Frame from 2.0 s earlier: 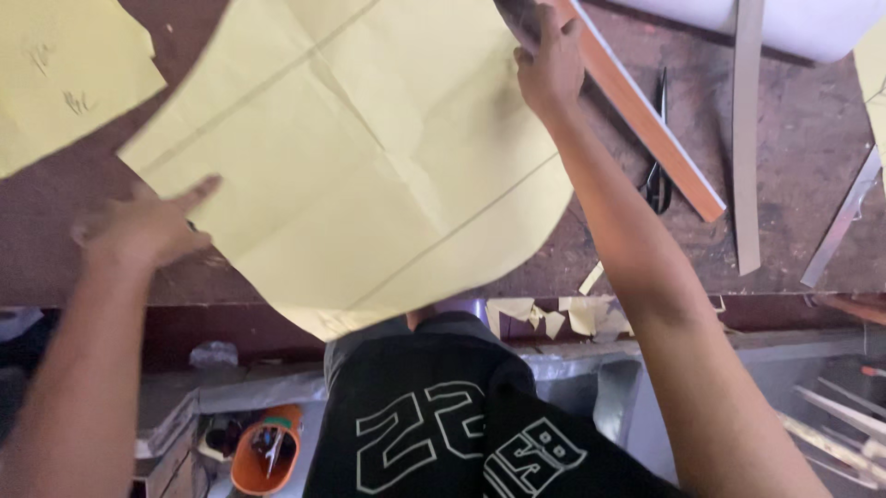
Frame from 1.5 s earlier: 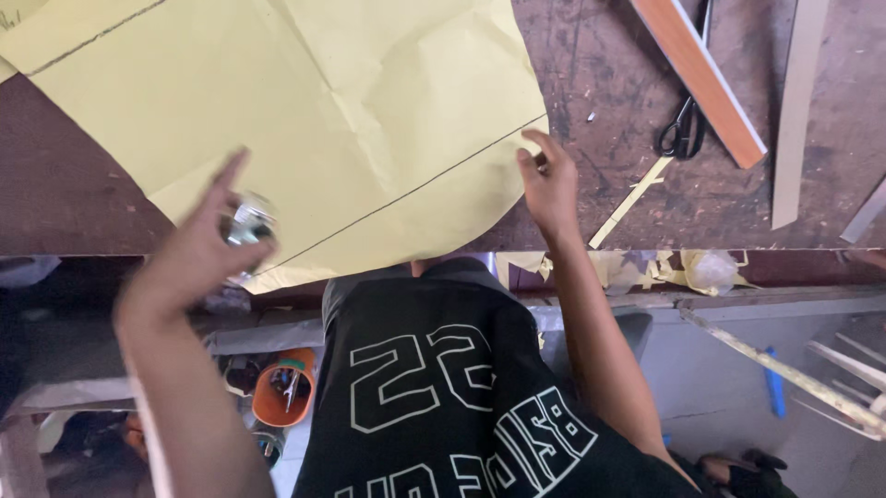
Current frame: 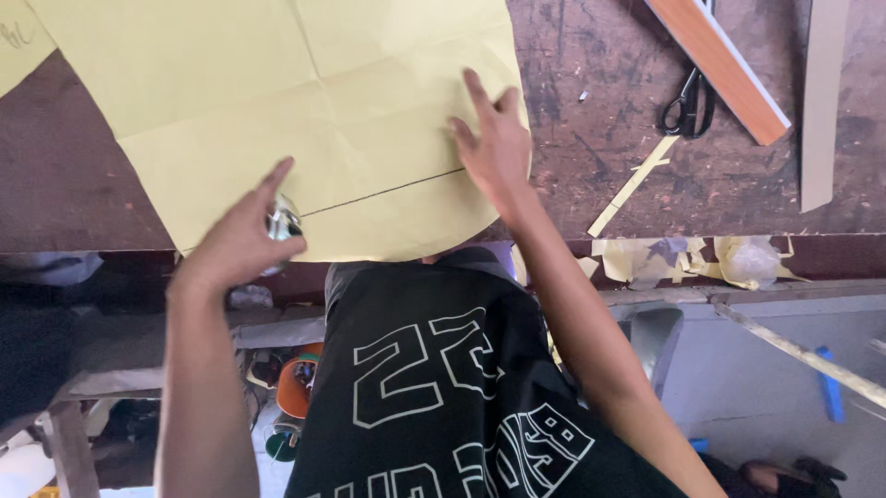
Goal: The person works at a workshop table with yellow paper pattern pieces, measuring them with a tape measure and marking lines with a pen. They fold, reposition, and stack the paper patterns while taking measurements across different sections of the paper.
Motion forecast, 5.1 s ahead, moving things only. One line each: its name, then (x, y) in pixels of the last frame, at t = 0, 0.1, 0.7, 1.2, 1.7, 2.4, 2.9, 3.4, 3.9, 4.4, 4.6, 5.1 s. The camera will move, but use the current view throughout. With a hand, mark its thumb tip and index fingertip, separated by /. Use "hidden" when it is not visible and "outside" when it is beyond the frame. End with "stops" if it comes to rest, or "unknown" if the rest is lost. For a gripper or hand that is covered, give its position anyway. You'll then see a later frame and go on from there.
large yellow paper pattern with two lines: (318, 80) (319, 75) (319, 75) (261, 76) (264, 69) (250, 70) (246, 55) (290, 71) stops
chrome tape measure with yellow blade: (282, 221) (296, 233) (312, 214) (233, 200) (223, 210) (223, 211) (229, 212) (241, 196) (274, 193) (242, 185) (247, 177) (254, 169)
left hand: (301, 248)/(286, 155) (314, 260)/(300, 175) (327, 235)/(305, 142) (264, 222)/(236, 138) (249, 230)/(220, 142) (248, 232)/(221, 145) (253, 230)/(224, 142) (265, 216)/(243, 131) (296, 209)/(274, 121) (314, 193)/(292, 110) (322, 190)/(294, 104) (322, 183)/(296, 99)
right hand: (450, 124)/(468, 69) (398, 108)/(410, 41) (510, 107)/(564, 70) (451, 123)/(454, 124) (448, 82)/(465, 70) (384, 90)/(372, 74) (408, 81)/(402, 47) (568, 124)/(580, 106) (441, 133)/(452, 80) (465, 52)/(478, 11) (502, 48)/(518, 6) (403, 119)/(417, 63)

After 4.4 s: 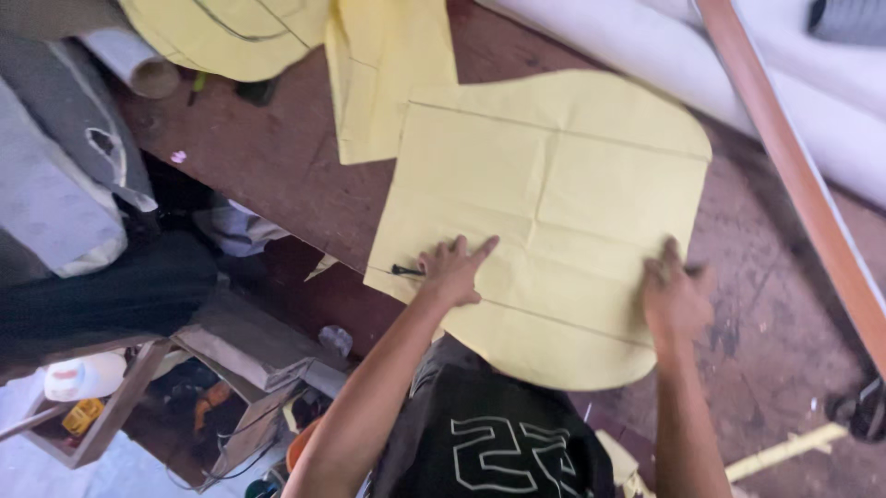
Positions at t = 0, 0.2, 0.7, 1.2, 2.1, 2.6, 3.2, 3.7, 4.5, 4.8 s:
chrome tape measure with yellow blade: (429, 268) (435, 265) (443, 262) (440, 266) (525, 328) (478, 302) (495, 303) (493, 301) (484, 300) (485, 300)
dark pen with pale tip: hidden hidden hidden hidden hidden hidden hidden hidden (694, 428) (654, 406)
left hand: (474, 301)/(496, 238) (481, 303)/(500, 236) (486, 298)/(503, 233) (483, 301)/(502, 232) (538, 356)/(528, 296) (483, 320)/(489, 303) (504, 307)/(497, 302) (500, 306)/(492, 300) (493, 304)/(485, 298) (492, 304)/(485, 299)
right hand: (649, 263)/(673, 241) (678, 273)/(705, 250) (574, 285)/(606, 252) (600, 288)/(641, 257) (529, 318)/(527, 331) (638, 342)/(640, 335) (662, 343)/(668, 342) (689, 369)/(686, 364) (707, 403)/(711, 390) (659, 394)/(654, 382)

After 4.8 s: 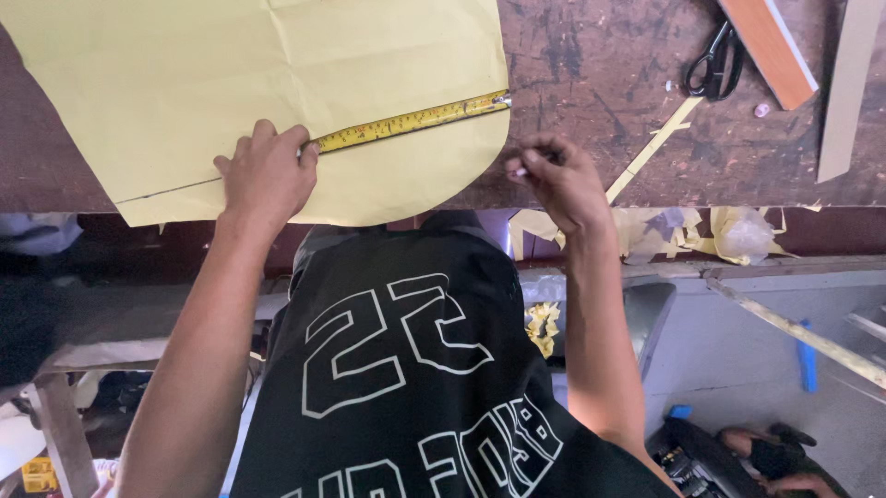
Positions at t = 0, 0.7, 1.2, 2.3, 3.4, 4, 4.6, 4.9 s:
chrome tape measure with yellow blade: (302, 149) (298, 149) (302, 149) (291, 150) (268, 151) (293, 154) stops
dark pen with pale tip: (530, 166) (486, 127) (486, 125) (518, 138) hidden hidden hidden (559, 158)
left hand: (311, 150)/(304, 148) (310, 148)/(304, 144) (311, 147)/(305, 145) (305, 148)/(298, 144) (290, 143)/(280, 143) (312, 150)/(303, 144) stops
right hand: (530, 151)/(522, 141) (486, 129)/(486, 115) (484, 126)/(483, 113) (525, 135)/(523, 134) (497, 111)/(503, 61) (497, 120)/(503, 61) (501, 120)/(513, 59) (548, 121)/(550, 120)

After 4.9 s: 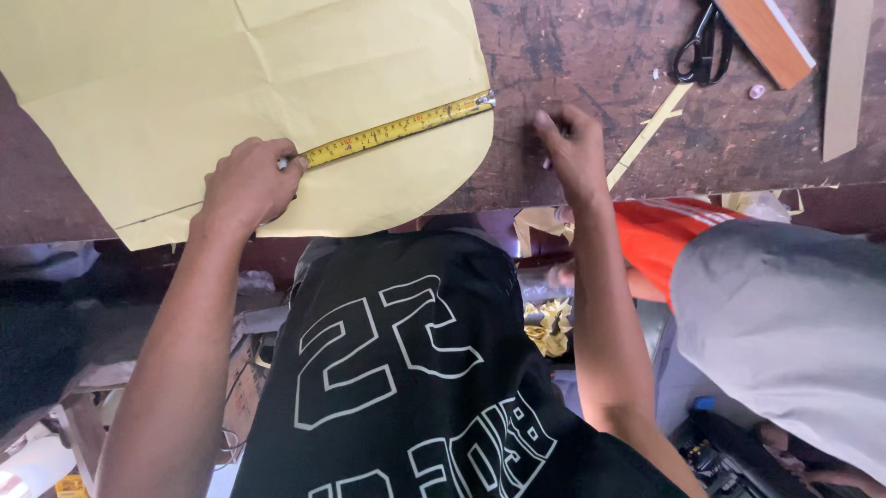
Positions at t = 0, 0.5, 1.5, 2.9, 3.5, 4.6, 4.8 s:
chrome tape measure with yellow blade: (282, 165) (282, 163) (284, 161) outside outside outside outside
dark pen with pale tip: (551, 155) (509, 157) (467, 127) hidden hidden (544, 32) (517, 24)
left hand: (301, 162)/(293, 157) (299, 161)/(294, 156) (302, 161)/(293, 159) outside outside outside outside
right hand: (537, 118)/(540, 117) (509, 154)/(506, 157) (471, 131)/(470, 119) (433, 51)/outside (438, 83)/(438, 18) (542, 23)/(535, 8) (520, 3)/(511, 7)

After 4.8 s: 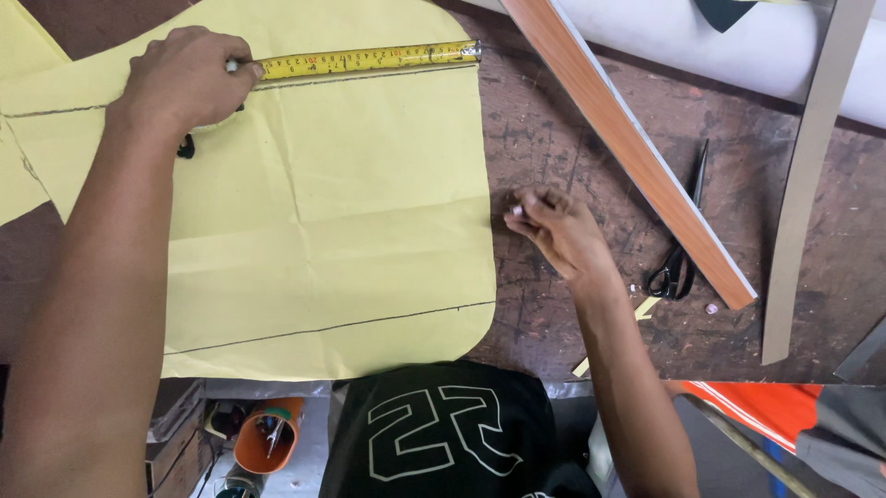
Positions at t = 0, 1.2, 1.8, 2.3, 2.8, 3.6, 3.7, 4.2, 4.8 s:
large yellow paper pattern with two lines: (300, 208) (300, 208) (300, 208) (300, 208) (298, 197) (303, 186) (303, 188) (339, 207) (319, 221)
chrome tape measure with yellow blade: (226, 86) (227, 83) (233, 127) (96, 261) (72, 260) (31, 259) stops
dark pen with pale tip: (523, 210) (446, 80) (526, 214) hidden hidden (519, 181) hidden hidden hidden
left hand: (256, 69)/(247, 62) (261, 69)/(248, 66) (281, 106)/(266, 99) (137, 206)/(71, 178) unknown
right hand: (529, 198)/(521, 194) (452, 83)/(451, 69) (535, 199)/(524, 204) (526, 276)/(523, 265) (468, 288)/(506, 260) (502, 189)/(511, 171) (501, 170)/(508, 150) (522, 132)/(540, 99) (535, 240)/(554, 205)

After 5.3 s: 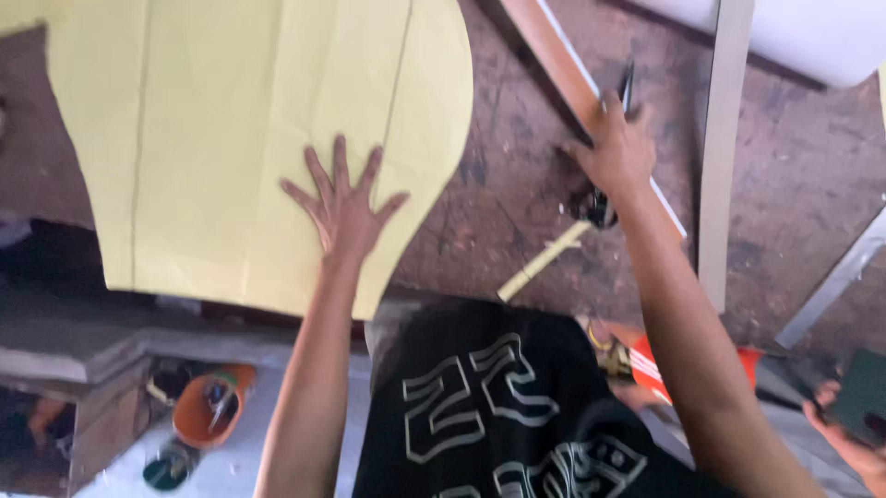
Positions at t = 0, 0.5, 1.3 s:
long orange wooden straightedge: (581, 97) (637, 60) (627, 46)
left hand: (412, 195)/(378, 142) (385, 164)/(344, 121) (407, 44)/outside
right hand: (569, 142)/(613, 81) (630, 94)/(657, 42) (507, 149)/(490, 134)

